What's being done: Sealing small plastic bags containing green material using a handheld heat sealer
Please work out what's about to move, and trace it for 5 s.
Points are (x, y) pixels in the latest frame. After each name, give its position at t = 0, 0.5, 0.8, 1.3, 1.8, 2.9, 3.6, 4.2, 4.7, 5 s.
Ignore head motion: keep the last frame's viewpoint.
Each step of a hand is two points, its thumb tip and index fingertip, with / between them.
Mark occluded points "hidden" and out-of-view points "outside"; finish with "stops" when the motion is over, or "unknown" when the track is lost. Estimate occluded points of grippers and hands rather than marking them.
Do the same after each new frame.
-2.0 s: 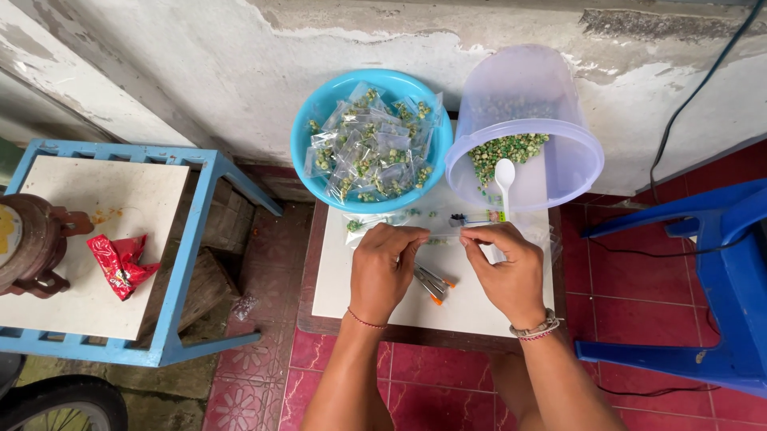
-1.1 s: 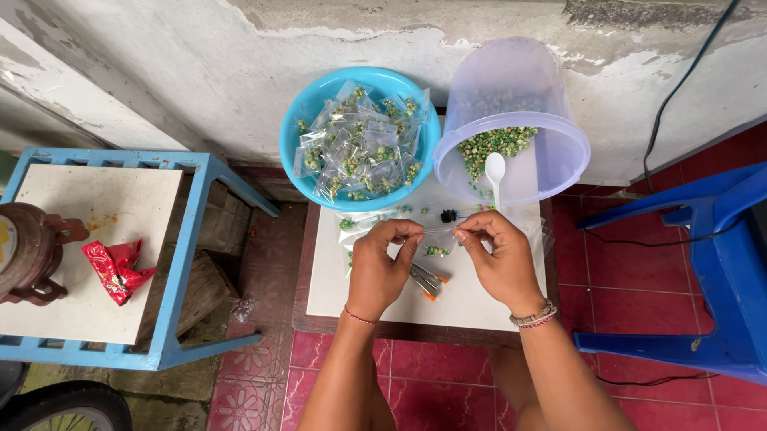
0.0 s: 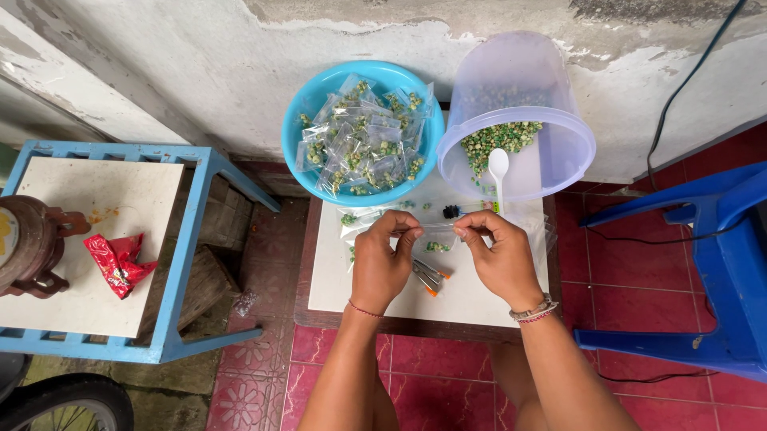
small clear bag of green peas: (439, 238) (442, 243) (442, 246) (440, 241) (437, 240) (444, 248) (432, 231) (415, 228) (423, 233) (423, 235)
left hand: (418, 228)/(417, 227) (420, 233)/(426, 228) (424, 245)/(427, 234) (420, 246)/(425, 234) (413, 238)/(422, 233) (427, 249)/(433, 236) (423, 219)/(429, 217) (427, 217)/(422, 208) (418, 217)/(412, 206) (412, 223)/(406, 210)
right hand: (460, 226)/(456, 224) (464, 231)/(459, 226) (462, 240)/(459, 229) (462, 241)/(460, 230) (458, 235)/(454, 232) (465, 242)/(464, 230) (448, 229)/(451, 222) (434, 235)/(438, 227) (440, 235)/(444, 233) (436, 240)/(441, 236)

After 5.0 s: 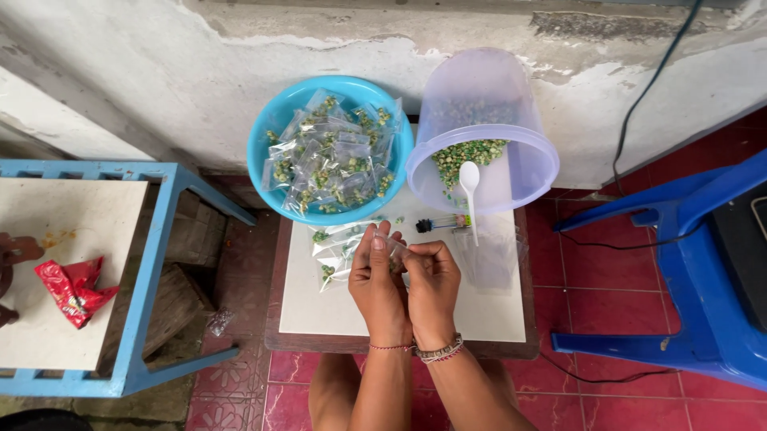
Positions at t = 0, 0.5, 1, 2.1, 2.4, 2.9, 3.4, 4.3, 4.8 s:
small clear bag of green peas: (392, 251) (386, 256) (396, 255) (421, 256) (419, 251) (419, 249) (409, 251) (399, 250) (393, 252)
left hand: (379, 240)/(374, 226) (357, 249)/(377, 232) (380, 245)/(384, 231) (416, 242)/(411, 238) (416, 244)/(407, 240) (416, 242)/(406, 238) (409, 243)/(395, 237) (403, 243)/(405, 247) (387, 245)/(390, 254)
right hand: (406, 255)/(411, 252) (413, 252)/(418, 250) (413, 254)/(418, 251) (437, 245)/(444, 237) (433, 240)/(431, 237) (425, 239)/(422, 244) (416, 243)/(413, 246) (417, 241)/(418, 251) (404, 249)/(401, 253)

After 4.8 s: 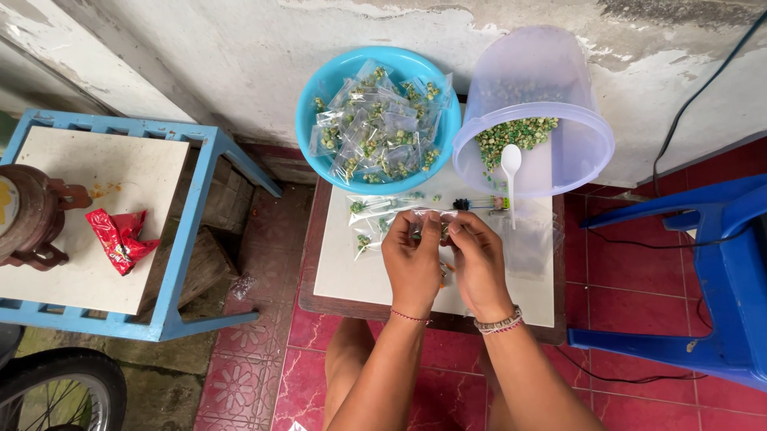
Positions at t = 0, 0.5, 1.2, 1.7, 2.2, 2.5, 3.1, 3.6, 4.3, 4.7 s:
small clear bag of green peas: (436, 224) (410, 219) (424, 218) (438, 228) stops
metal stapler with orange tips: (445, 271) (435, 261) (472, 221) (497, 209) (484, 211) (483, 213) (487, 214) (484, 215) stops
left hand: (431, 217)/(433, 226) (412, 207)/(417, 215) (422, 208)/(428, 211) (453, 223)/(451, 226) (449, 222)/(450, 220) stops
right hand: (447, 223)/(443, 226) (425, 276)/(440, 251) (471, 230)/(469, 227) (496, 217)/(490, 202) (462, 231)/(473, 200) (460, 235)/(471, 204) (459, 236)/(467, 206) (458, 238)/(467, 211) (451, 233)/(462, 207) (450, 233)/(461, 207)

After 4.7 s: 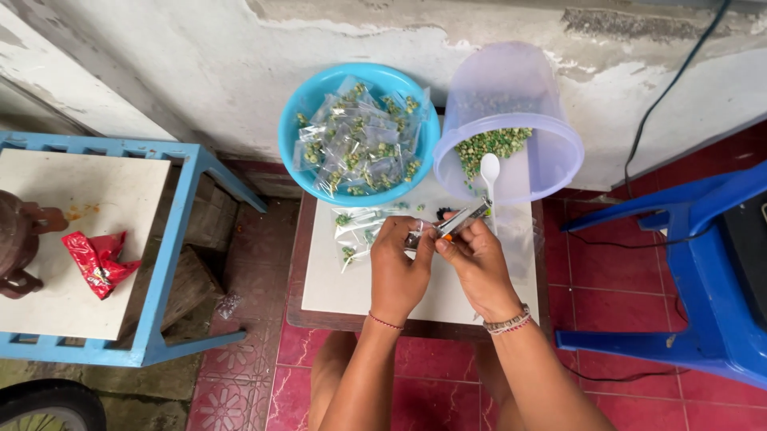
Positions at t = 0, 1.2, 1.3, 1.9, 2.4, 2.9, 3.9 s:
left hand: (431, 232)/(431, 231) (411, 218)/(411, 219) (411, 218)/(413, 219) (414, 219)/(413, 219) (414, 222)/(412, 216) (418, 223)/(418, 217) (428, 230)/(431, 219)

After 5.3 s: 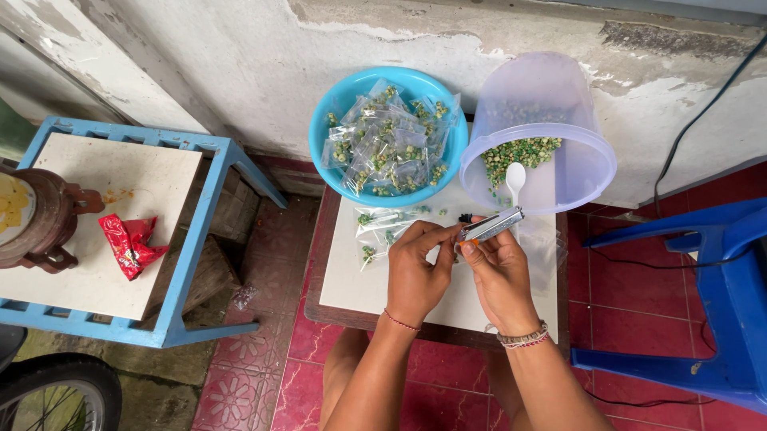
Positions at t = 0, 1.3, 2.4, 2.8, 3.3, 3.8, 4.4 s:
small clear bag of green peas: (454, 245) (456, 246) (444, 233) (398, 202) (393, 174) (387, 110) hidden
metal stapler with orange tips: (491, 226) (491, 225) (517, 216) (467, 232) (448, 239) (431, 253) (453, 263)
left hand: (449, 238)/(461, 228) (448, 240)/(462, 229) (441, 240)/(433, 226) (394, 204)/(383, 192) (387, 178)/(382, 172) (390, 105)/(376, 83) (380, 259)/(380, 247)
right hand: (463, 243)/(474, 219) (458, 242)/(471, 221) (483, 223)/(497, 209) (438, 252)/(454, 233) (421, 263)/(437, 243) (419, 279)/(429, 262) (443, 286)/(461, 270)

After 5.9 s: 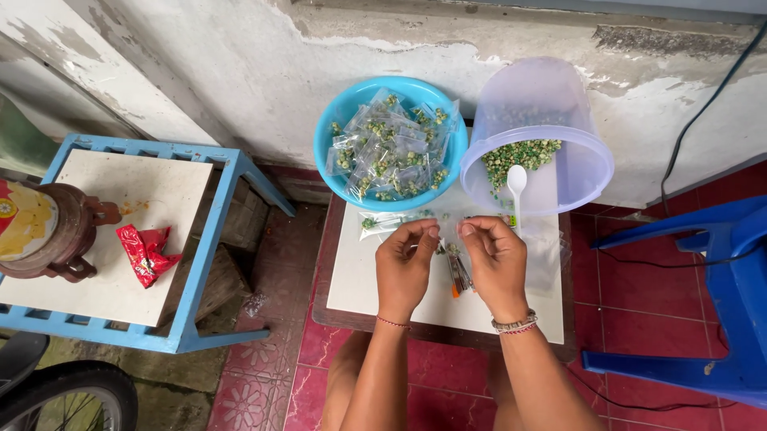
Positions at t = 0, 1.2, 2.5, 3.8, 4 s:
left hand: (435, 229)/(435, 222) (427, 237)/(431, 232) (426, 241)/(430, 236) stops

